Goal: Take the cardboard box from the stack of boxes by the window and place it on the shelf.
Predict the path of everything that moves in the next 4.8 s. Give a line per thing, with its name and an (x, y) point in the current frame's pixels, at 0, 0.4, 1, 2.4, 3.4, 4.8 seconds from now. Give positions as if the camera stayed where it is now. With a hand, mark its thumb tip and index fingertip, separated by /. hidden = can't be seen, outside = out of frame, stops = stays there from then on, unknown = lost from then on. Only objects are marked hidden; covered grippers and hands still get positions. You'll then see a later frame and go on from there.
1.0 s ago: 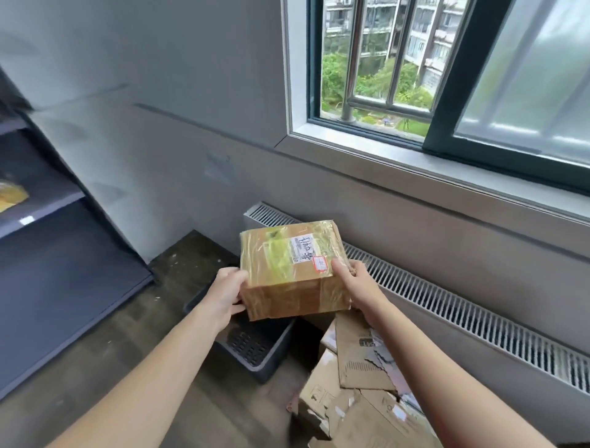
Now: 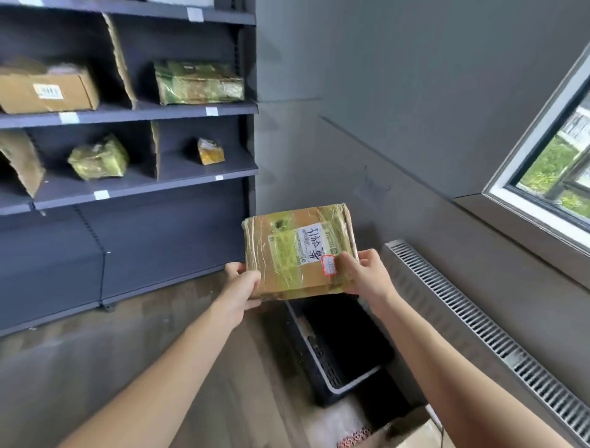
tape-wrapped cardboard box with white label: (301, 251) (214, 237) (90, 236) outside outside outside
left hand: (259, 281)/(250, 266) (165, 232)/(158, 219) (10, 221)/(10, 201) outside outside outside
right hand: (338, 252)/(349, 259) (243, 254)/(271, 231) (129, 243)/(165, 230) outside outside outside

